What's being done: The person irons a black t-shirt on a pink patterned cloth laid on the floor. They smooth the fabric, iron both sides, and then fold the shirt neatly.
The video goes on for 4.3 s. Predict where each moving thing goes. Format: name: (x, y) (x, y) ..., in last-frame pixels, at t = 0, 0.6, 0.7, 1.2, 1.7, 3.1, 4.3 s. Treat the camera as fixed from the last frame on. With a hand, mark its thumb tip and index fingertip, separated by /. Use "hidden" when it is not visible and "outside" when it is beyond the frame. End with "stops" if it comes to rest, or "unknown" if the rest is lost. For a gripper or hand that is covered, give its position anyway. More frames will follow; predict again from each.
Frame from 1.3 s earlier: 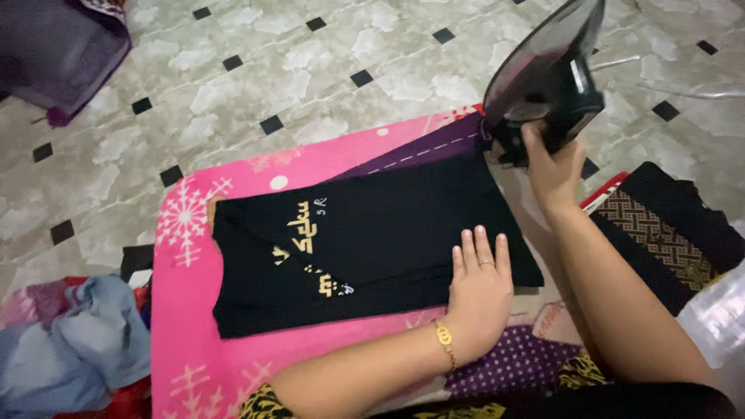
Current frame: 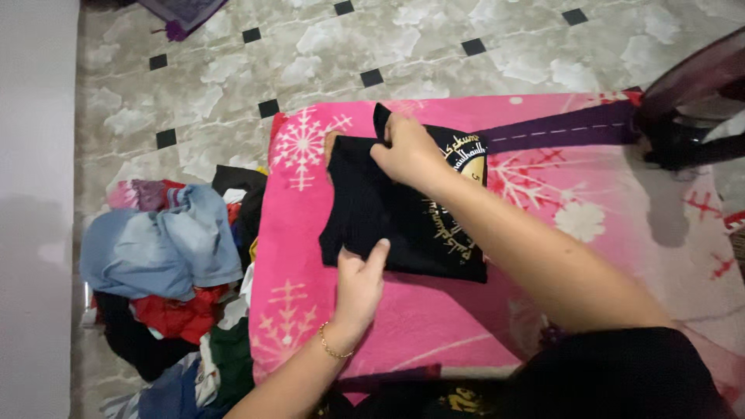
black t-shirt with gold print: (405, 204) (407, 210) (408, 210) (410, 214) (549, 66) (535, 197) (535, 197)
black clothes iron: (696, 105) (696, 105) (696, 105) (696, 105) (696, 105) (656, 212) (607, 190)
left hand: (388, 234)/(382, 210) (355, 254)/(343, 241) (355, 260)/(335, 247) (356, 258)/(327, 244) (420, 131)/(422, 101) (506, 148)/(485, 103) (481, 132)/(456, 130)
right hand: (379, 150)/(393, 142) (393, 227)/(371, 186) (396, 226)/(374, 184) (379, 160)/(377, 140) (625, 87)/(631, 53) (660, 182)/(717, 134) (623, 166)/(624, 131)

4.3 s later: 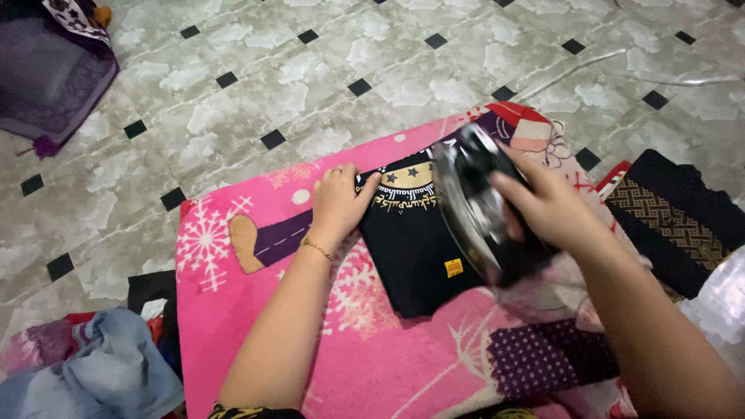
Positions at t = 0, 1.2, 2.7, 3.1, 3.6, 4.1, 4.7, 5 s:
black clothes iron: (489, 207) (396, 234) (480, 223) (516, 245) (492, 173) (551, 253) (574, 97) (573, 110)
left hand: (378, 177)/(358, 178) (300, 150)/(303, 155) (401, 181)/(377, 153) (402, 204)/(379, 170) (400, 207)/(379, 173) (399, 210)/(378, 175) (379, 278)/(394, 227) (379, 278)/(411, 246)
right hand: (493, 183)/(486, 151) (384, 203)/(383, 167) (476, 198)/(467, 164) (514, 225)/(510, 187) (488, 140)/(486, 143) (554, 242)/(545, 200) (556, 151)/(556, 142) (545, 174)/(544, 174)

